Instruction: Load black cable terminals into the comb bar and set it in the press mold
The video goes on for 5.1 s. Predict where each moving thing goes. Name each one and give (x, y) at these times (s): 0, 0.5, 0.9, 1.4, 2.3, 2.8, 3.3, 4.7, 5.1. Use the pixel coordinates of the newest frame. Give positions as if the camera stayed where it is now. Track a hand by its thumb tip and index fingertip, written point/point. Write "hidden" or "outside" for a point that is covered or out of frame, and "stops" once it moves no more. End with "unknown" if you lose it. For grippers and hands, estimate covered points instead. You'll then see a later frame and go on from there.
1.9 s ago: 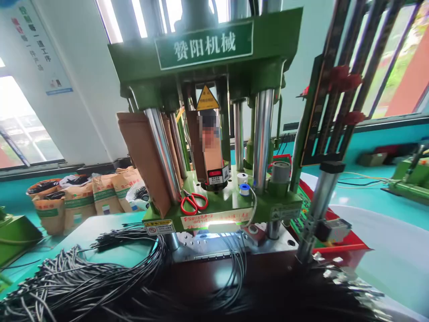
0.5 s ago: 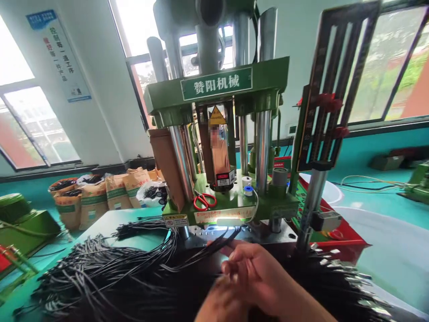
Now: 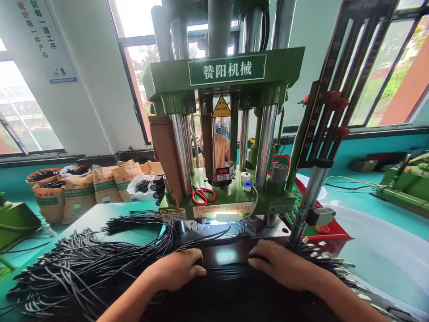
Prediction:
left hand: (204, 271)/(203, 270) (204, 269)/(207, 268) (201, 257)/(206, 257) (200, 256)/(204, 251) (203, 269)/(208, 251) (195, 276)/(197, 265) (199, 265)/(200, 263) (200, 280)/(200, 276) (204, 293)/(203, 275)
right hand: (251, 261)/(249, 261) (226, 267)/(224, 268) (226, 268)/(222, 265) (219, 271)/(216, 264) (216, 249)/(206, 249) (219, 251)/(210, 246) (217, 250)/(210, 247) (217, 288)/(216, 280) (217, 268)/(217, 273)

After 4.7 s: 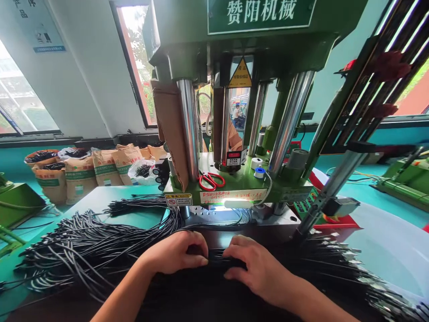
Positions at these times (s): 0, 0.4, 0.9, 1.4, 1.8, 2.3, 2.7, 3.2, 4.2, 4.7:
bunch of black cables with metal terminals: (216, 255) (217, 254) (216, 252) (218, 253) (224, 249) (230, 240) (244, 240) (249, 245) (325, 319) (299, 305)
dark metal comb bar: hidden hidden hidden hidden hidden hidden (260, 214) (260, 214) (260, 214) (255, 221)
left hand: (207, 265)/(207, 261) (212, 278)/(210, 260) (210, 258)/(209, 258) (213, 274)/(212, 258) (213, 254)/(208, 253) (211, 244)/(207, 250) (206, 246)/(206, 244) (210, 250)/(207, 248) unknown
right hand: (226, 273)/(224, 265) (225, 254)/(225, 258) (225, 257)/(222, 254) (229, 260)/(230, 257) (240, 253)/(235, 249) (255, 256)/(250, 238) (323, 242)/(309, 233) (321, 249)/(314, 255) outside/(299, 297) (254, 222)/(247, 222)

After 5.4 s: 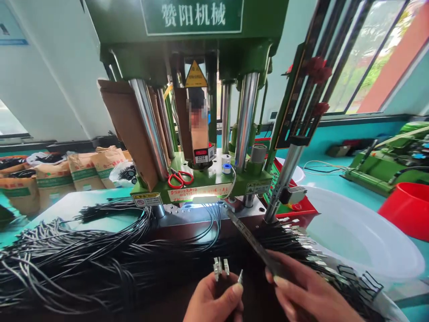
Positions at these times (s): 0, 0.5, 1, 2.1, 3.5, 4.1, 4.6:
bunch of black cables with metal terminals: (225, 277) (228, 280) (227, 282) (233, 283) (229, 279) (225, 283) (232, 284)
dark metal comb bar: (256, 245) (241, 252) (239, 255) (245, 259) (245, 261) (251, 261) (247, 264)
left hand: (243, 283)/(238, 285) (253, 279)/(244, 302) (252, 283)/(244, 302) (252, 278)/(246, 300) (246, 273)/(238, 286) (236, 269)/(232, 275) (240, 264)/(232, 276)
right hand: (271, 269)/(262, 251) (252, 261)/(240, 251) (249, 264)/(239, 252) (257, 264)/(244, 259) (258, 267)/(245, 261) (262, 267)/(250, 259) (261, 271)/(249, 264)

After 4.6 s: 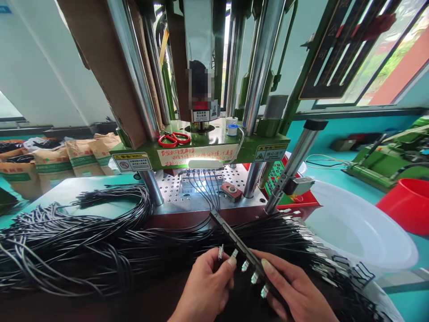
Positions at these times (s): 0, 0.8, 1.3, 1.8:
bunch of black cables with metal terminals: (229, 273) (230, 279) (225, 280) (227, 281)
left hand: (240, 254)/(230, 265) (237, 252)/(232, 264) (226, 246)/(222, 258) (228, 244)/(223, 262)

